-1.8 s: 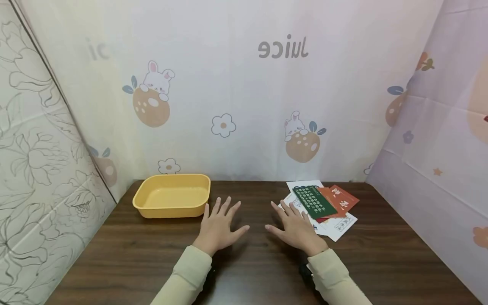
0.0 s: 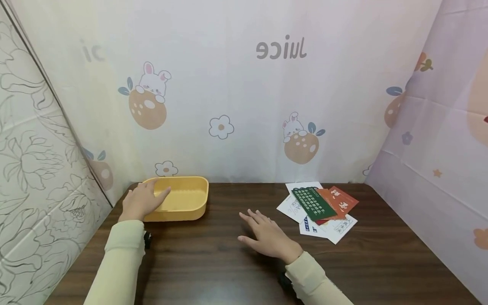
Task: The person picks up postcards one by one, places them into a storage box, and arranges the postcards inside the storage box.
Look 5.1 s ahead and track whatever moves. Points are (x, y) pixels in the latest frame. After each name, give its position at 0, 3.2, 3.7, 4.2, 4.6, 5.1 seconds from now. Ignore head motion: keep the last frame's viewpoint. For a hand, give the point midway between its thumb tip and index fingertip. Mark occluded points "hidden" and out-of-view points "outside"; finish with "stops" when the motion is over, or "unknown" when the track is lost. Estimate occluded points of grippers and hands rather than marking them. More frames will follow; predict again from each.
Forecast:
yellow plastic storage box: (172, 198) hidden (183, 207) (188, 209) (194, 214) (206, 218)

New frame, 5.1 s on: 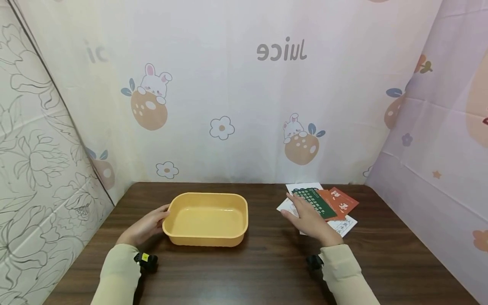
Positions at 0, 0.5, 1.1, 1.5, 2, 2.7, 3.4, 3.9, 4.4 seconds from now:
yellow plastic storage box: (206, 219) (218, 221) (236, 226) (242, 229) stops
left hand: (178, 209) (189, 211) (206, 214) (211, 216) stops
right hand: (292, 203) (299, 202) (304, 201) (306, 202) (307, 203) (321, 199) (321, 199) stops

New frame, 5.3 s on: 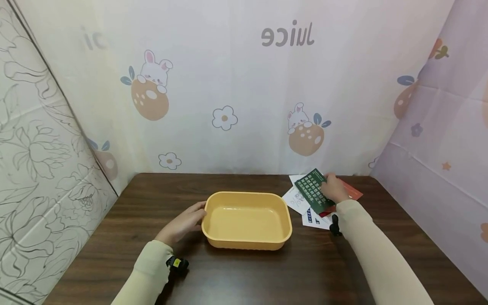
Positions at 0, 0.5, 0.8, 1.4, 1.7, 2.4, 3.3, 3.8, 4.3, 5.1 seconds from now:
green postcard with white text: (316, 191) (314, 184) (311, 182) (301, 180) (292, 181) (273, 190) (256, 203) (248, 212) (245, 221) (246, 226)
right hand: (333, 180) (330, 171) (328, 169) (315, 164) (305, 165) (280, 173) (258, 187) (250, 196) (249, 206) (249, 212)

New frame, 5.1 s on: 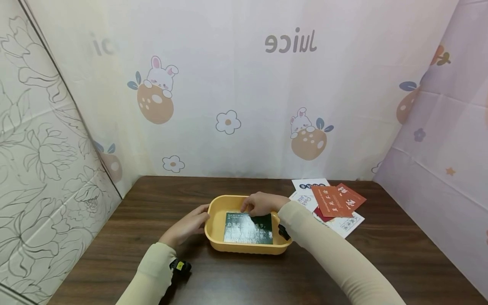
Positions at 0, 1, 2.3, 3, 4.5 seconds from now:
right hand: (252, 215) (256, 209) (302, 191) (323, 193) (339, 202)

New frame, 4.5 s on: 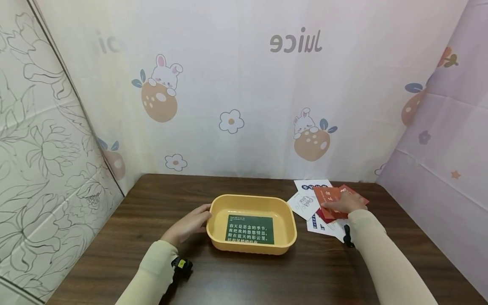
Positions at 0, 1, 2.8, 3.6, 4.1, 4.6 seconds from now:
orange postcard with white calligraphy: (332, 202) (333, 201) (327, 190) (307, 185) (290, 192) (280, 197)
right hand: (342, 203) (350, 202) (347, 180) (323, 170) (304, 175) (291, 182)

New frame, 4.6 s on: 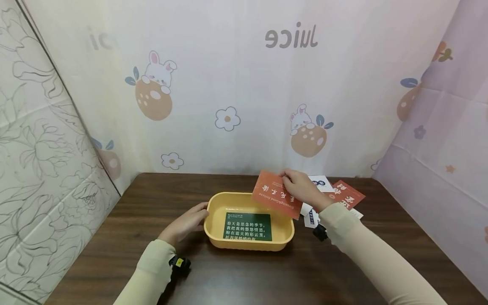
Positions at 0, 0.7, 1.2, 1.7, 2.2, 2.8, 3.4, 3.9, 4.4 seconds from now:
orange postcard with white calligraphy: (278, 195) (263, 202) (257, 206) (254, 212) (251, 223) (250, 224) stops
right hand: (288, 179) (270, 185) (262, 190) (258, 196) (258, 209) (253, 216) (253, 220) (260, 207) (284, 194)

